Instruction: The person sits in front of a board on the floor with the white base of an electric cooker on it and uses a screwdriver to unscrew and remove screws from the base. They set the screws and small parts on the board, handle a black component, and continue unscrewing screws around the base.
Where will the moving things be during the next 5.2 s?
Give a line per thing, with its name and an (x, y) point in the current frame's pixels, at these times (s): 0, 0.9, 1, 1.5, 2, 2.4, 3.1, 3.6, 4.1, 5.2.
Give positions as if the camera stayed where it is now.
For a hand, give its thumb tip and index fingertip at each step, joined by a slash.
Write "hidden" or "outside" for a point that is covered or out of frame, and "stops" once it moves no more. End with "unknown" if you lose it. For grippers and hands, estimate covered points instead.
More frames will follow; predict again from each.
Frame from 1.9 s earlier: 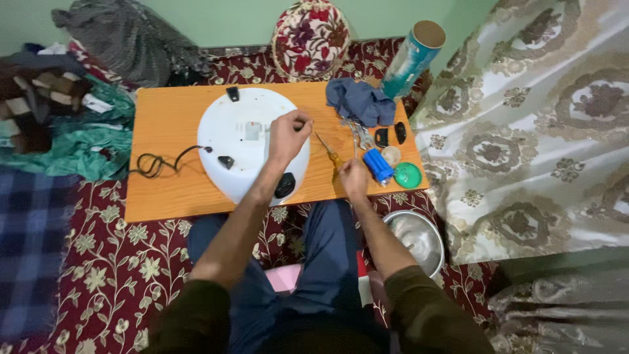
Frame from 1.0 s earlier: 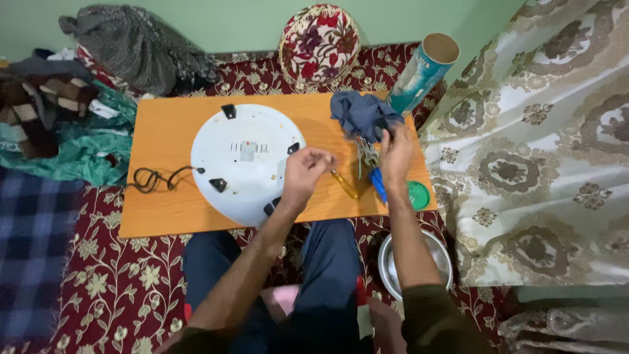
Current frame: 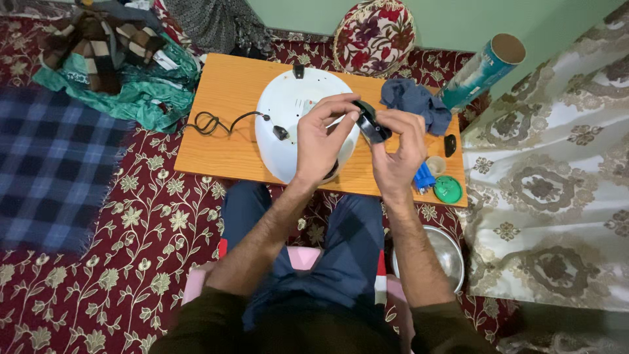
black plastic handle piece: (369, 122) (366, 147) (367, 147) (371, 149) (359, 153) (368, 155) (381, 155) (373, 149) (365, 147) (383, 129)
small metal screw: (357, 111) (353, 131) (353, 131) hidden hidden hidden hidden hidden hidden (338, 112)
left hand: (354, 116)/(358, 109) (350, 137)/(355, 130) (351, 136)/(354, 129) (355, 139)/(357, 131) (342, 148)/(349, 138) (355, 144)/(357, 133) (367, 146)/(367, 134) (356, 140)/(362, 131) (347, 138)/(354, 129) (336, 119)/(336, 107)
right hand: (372, 128)/(382, 120) (365, 151)/(374, 148) (366, 154)/(375, 149) (368, 155)/(380, 149) (358, 155)/(366, 150) (367, 156)/(378, 149) (378, 156)/(389, 149) (370, 153)/(382, 145) (361, 151)/(371, 143) (378, 134)/(390, 124)

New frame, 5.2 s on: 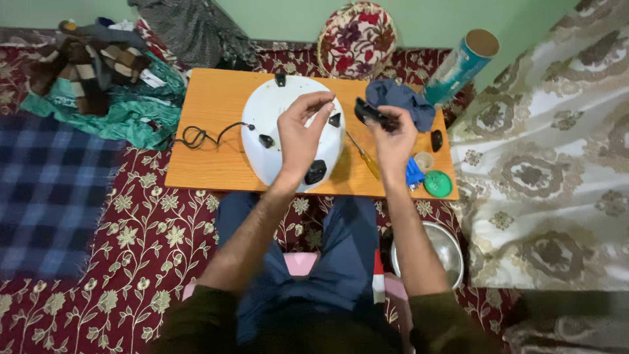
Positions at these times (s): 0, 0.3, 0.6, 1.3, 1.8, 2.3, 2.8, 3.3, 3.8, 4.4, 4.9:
black plastic handle piece: (374, 115) (418, 142) (426, 138) (416, 128) (407, 120) (407, 120) (407, 120) (407, 120) hidden hidden hidden
small metal wrench: hidden hidden hidden (386, 102) (341, 93) (336, 91) stops
small metal screw: (332, 100) (329, 124) (328, 120) (333, 95) (334, 89) hidden hidden hidden hidden hidden hidden
left hand: (331, 107)/(330, 96) (327, 126)/(326, 120) (327, 122)/(326, 118) (332, 99)/(332, 94) (335, 92)/(333, 78) (314, 96)/(323, 80) (321, 95)/(325, 84) stops
right hand: (370, 120)/(380, 110) (416, 135)/(431, 129) (427, 125)/(435, 125) (388, 98)/(388, 95) (340, 92)/(337, 89) (338, 93)/(337, 89) (336, 94)/(333, 90) (336, 95)/(336, 93) stops

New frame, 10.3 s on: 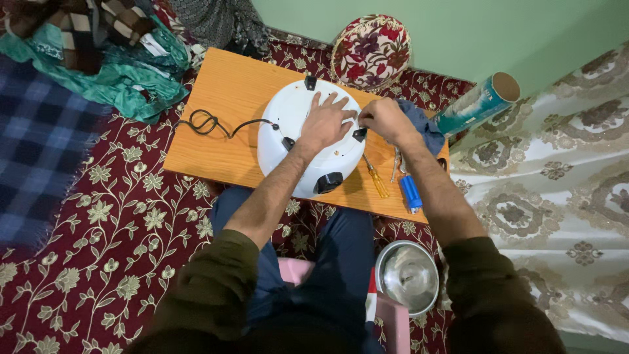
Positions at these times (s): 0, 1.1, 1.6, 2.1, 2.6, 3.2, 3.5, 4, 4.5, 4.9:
small metal wrench: (359, 119) (360, 123) hidden hidden hidden hidden (363, 129) stops
left hand: (350, 126)/(354, 116) (350, 129)/(354, 121) (349, 131)/(354, 123) (347, 132)/(351, 124) (348, 133)/(352, 124) (351, 137)/(353, 128) (350, 135)/(355, 125) (351, 135)/(356, 125) (353, 136)/(358, 126) (356, 138)/(359, 128)
right hand: (362, 122)/(360, 117) (363, 127)/(365, 123) (365, 126)/(366, 124) (362, 122)/(364, 120) (361, 128)/(361, 124) (360, 132)/(361, 129) (368, 134)/(365, 132) stops

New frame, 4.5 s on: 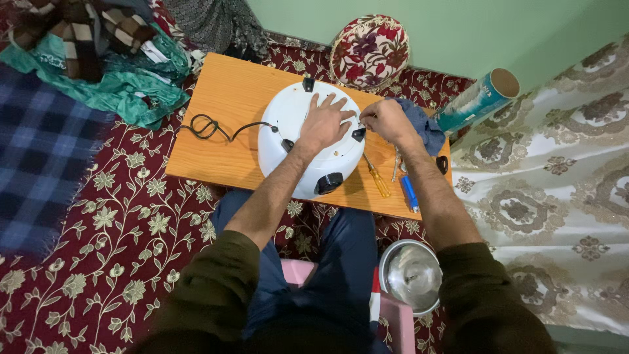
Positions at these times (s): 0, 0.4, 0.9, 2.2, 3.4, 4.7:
small metal wrench: (360, 120) (362, 120) (364, 120) (363, 120) (362, 118) (309, 153)
left hand: (349, 125)/(353, 115) (352, 126)/(355, 117) (353, 126)/(356, 116) (354, 127)/(357, 118) (354, 127)/(358, 118) (297, 145)/(296, 140)
right hand: (364, 121)/(363, 118) (366, 123)/(364, 119) (366, 123)/(365, 119) (366, 124)/(366, 120) (362, 122)/(363, 117) (316, 156)/(314, 150)

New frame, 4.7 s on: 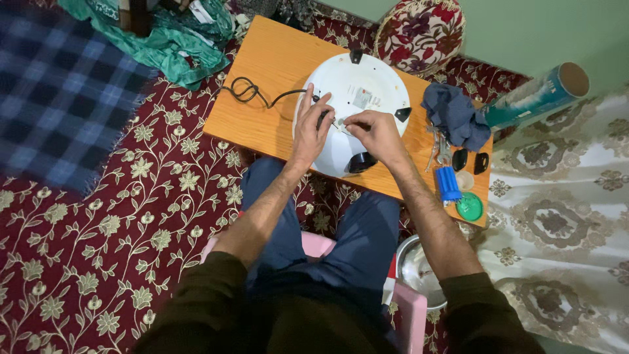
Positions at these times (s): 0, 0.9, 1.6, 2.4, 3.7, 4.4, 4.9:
small metal wrench: (342, 124) (335, 128) (331, 127) stops
left hand: (331, 115)/(331, 109) (329, 119)/(324, 98) (329, 120)/(325, 106) (329, 120)/(324, 103) stops
right hand: (348, 128)/(347, 121) (339, 132)/(336, 124) (334, 133)/(333, 128) (332, 135)/(335, 131) stops

